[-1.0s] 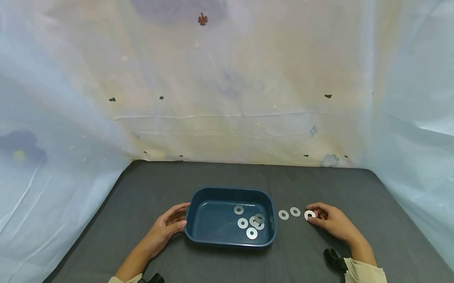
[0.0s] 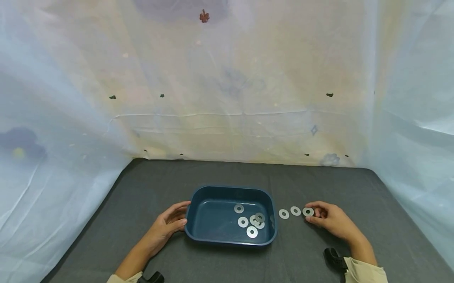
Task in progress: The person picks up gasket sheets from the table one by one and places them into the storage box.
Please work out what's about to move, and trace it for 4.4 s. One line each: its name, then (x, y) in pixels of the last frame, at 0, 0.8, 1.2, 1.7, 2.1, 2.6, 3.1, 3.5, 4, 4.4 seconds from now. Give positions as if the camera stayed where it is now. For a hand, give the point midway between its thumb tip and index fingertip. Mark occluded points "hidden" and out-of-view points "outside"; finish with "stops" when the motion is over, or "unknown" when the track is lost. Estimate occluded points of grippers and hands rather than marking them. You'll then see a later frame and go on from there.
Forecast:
silver metal gasket washer: (308, 211) (304, 204) (304, 201) (303, 200) (299, 201) (293, 202) (287, 203) (282, 203) (274, 206) (273, 204)
right hand: (303, 213) (299, 207) (298, 204) (298, 203) (294, 203) (288, 204) (283, 206) (277, 206) (269, 209) (267, 208)

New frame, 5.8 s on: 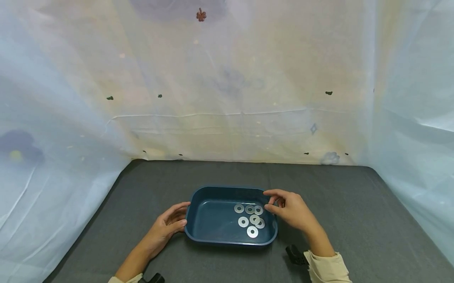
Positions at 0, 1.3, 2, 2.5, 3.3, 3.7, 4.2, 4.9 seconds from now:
right hand: (263, 202) (294, 211) (294, 213) (293, 209) stops

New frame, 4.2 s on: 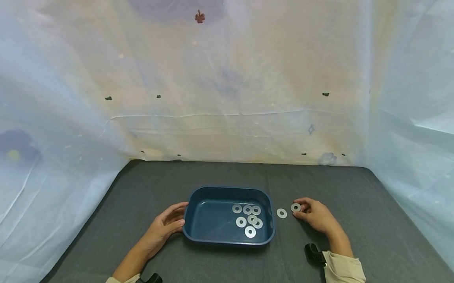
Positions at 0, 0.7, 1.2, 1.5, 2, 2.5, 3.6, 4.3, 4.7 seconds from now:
silver metal gasket washer: (296, 208) (295, 207) (290, 203) (289, 201) (287, 200) (287, 199) (286, 197) (279, 198) (275, 201)
right hand: (292, 209) (290, 209) (286, 204) (284, 203) (282, 202) (283, 201) (281, 199) (274, 201) (270, 203)

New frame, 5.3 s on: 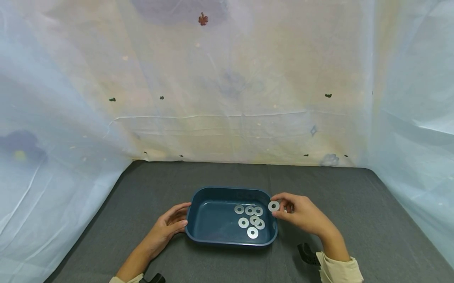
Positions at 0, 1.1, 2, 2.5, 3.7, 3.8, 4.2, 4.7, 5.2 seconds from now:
silver metal gasket washer: (274, 206) (234, 227) stops
right hand: (269, 209) (276, 208) (281, 211) (281, 216) stops

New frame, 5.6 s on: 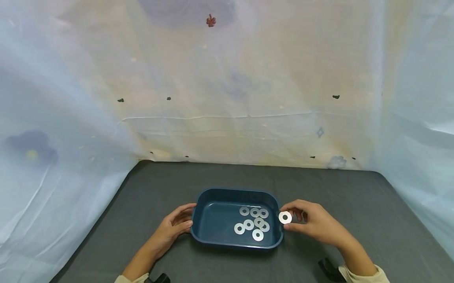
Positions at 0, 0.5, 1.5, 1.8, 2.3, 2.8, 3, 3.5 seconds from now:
silver metal gasket washer: (285, 218) (276, 215) (272, 218) (270, 219) (267, 233) stops
right hand: (280, 220) (272, 218) (267, 222) (264, 223) (265, 223) (269, 221) (273, 220) (277, 216)

